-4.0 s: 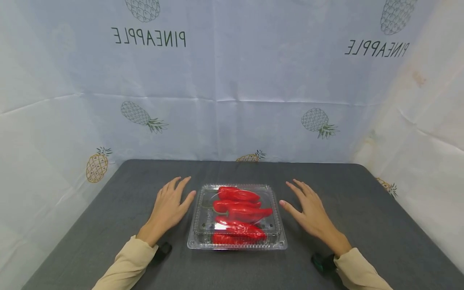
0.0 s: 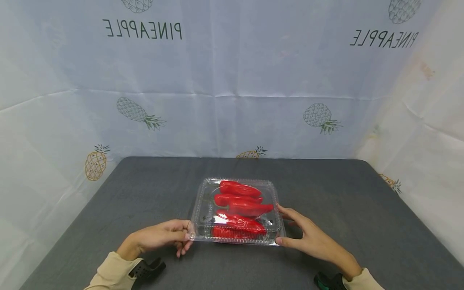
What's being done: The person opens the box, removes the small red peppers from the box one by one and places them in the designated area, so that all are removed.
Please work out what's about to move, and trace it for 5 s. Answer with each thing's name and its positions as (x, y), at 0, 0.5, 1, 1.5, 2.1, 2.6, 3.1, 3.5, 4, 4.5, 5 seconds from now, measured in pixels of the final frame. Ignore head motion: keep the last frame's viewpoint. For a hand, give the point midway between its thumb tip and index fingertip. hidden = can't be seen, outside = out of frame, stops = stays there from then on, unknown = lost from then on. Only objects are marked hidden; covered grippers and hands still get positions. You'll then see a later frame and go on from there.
left hand: (187, 243) (188, 242) (189, 241) (189, 232) (192, 232) stops
right hand: (277, 223) (277, 224) (277, 223) (278, 222) (279, 220) (282, 235) (285, 243) stops

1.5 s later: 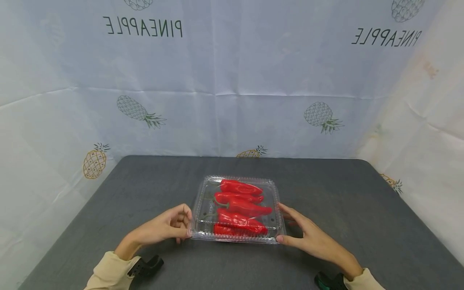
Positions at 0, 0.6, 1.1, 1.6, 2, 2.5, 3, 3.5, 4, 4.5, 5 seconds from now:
left hand: (189, 231) (192, 231) (192, 234) (191, 233) (192, 234) (191, 234) (192, 234) (192, 234) (191, 232) (194, 223) (194, 208)
right hand: (278, 221) (279, 219) (283, 234) (285, 243) (285, 241) (285, 240) (283, 241) (283, 243) (284, 223) (282, 218) (281, 215)

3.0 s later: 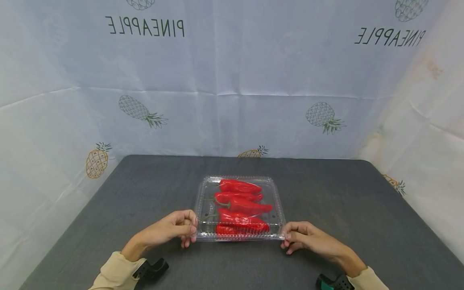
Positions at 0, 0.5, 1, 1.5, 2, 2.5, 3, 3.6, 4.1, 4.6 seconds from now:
left hand: (194, 234) (193, 233) (193, 232) (195, 223) (195, 208) (204, 217) (206, 221) (205, 221) stops
right hand: (285, 242) (284, 243) (285, 223) (283, 218) (282, 215) (283, 201) (286, 192) (283, 180) (279, 175) (276, 180)

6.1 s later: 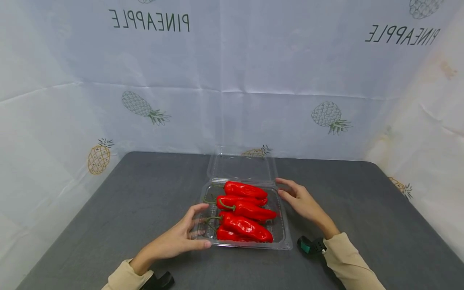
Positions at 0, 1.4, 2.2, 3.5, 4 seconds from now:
small red pepper: (254, 212) (254, 212) (253, 211) (261, 202) (271, 189)
right hand: (278, 188) (260, 202) (251, 211) (259, 203) (273, 190)

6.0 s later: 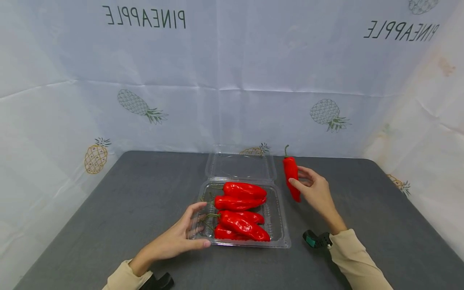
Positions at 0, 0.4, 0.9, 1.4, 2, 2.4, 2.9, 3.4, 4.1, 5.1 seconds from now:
right hand: (296, 173) (296, 171) (295, 168) (295, 168) (290, 171) (293, 171) (295, 170) (297, 171) (293, 176) (277, 187)

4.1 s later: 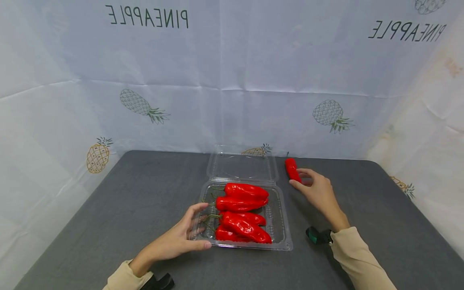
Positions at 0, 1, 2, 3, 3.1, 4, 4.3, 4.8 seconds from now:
long wrinkled red pepper: (246, 227) (246, 227) (246, 227) (246, 227) (245, 226) (250, 221) (253, 218) (259, 207)
right hand: (296, 177) (279, 188) (257, 209) (239, 229) (239, 229) (244, 225) (247, 221) (255, 210)

